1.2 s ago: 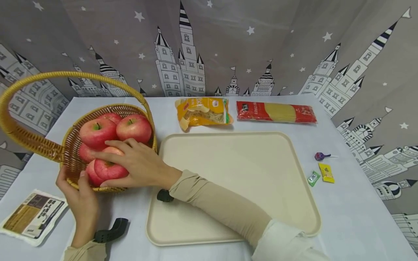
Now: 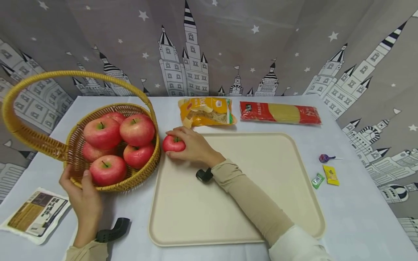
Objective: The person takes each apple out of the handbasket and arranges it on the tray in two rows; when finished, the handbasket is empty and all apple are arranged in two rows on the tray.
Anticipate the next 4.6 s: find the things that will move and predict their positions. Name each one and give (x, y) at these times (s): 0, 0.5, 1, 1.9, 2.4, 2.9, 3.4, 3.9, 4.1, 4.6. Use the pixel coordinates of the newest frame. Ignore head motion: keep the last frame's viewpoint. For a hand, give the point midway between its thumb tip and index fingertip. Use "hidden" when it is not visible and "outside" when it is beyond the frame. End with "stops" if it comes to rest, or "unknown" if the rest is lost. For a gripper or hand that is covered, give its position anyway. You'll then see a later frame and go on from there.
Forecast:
red apple: (137, 130) (137, 130) (134, 130) (165, 136) (212, 144) stops
right hand: (160, 144) (149, 137) (120, 130) (151, 138) (198, 145) (201, 146) (177, 145) (127, 128) (124, 131) (99, 133)

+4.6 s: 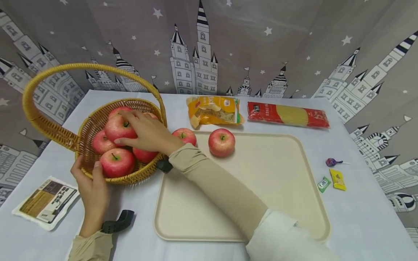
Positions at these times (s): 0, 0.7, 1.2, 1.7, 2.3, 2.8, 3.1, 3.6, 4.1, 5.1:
red apple: (121, 129) (133, 137) (233, 135) (264, 142) (261, 146) stops
red apple: (145, 151) (145, 151) (145, 151) (145, 151) (145, 151) (145, 151) (145, 151) (145, 150) (152, 136) (296, 148)
right hand: (112, 127) (121, 137) (218, 135) (251, 140) (240, 136) (163, 138) (123, 147) (132, 150) (140, 141) (289, 145)

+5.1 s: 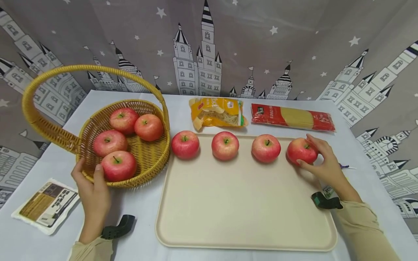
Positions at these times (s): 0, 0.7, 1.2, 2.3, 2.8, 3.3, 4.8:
red apple: (118, 166) (118, 166) (118, 166) (118, 159) (145, 177) (169, 207) (173, 206)
right hand: (294, 147) (283, 133) (186, 144) (104, 156) (129, 181) (154, 215) (101, 130)

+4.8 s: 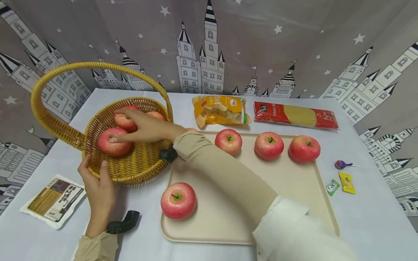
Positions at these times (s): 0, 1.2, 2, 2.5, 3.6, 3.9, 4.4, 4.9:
red apple: (114, 142) (116, 161) (128, 146) (197, 161) (229, 202) stops
right hand: (107, 127) (109, 161) (113, 146) (184, 166) (218, 206) (218, 189) (167, 148) (118, 112)

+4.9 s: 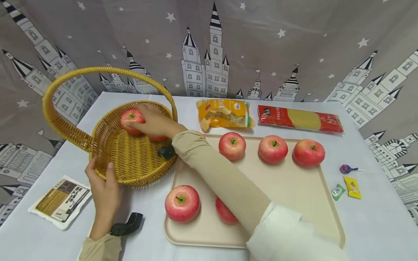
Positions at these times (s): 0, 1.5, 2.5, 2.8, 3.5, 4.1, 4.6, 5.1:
red apple: (157, 130) (242, 161) (279, 207) stops
red apple: (133, 121) (133, 121) (133, 121) (133, 121) (133, 121) (133, 121) (133, 121) (125, 126)
right hand: (125, 114) (222, 161) (262, 210) (268, 199) (226, 155) (136, 139) (136, 116) (123, 118)

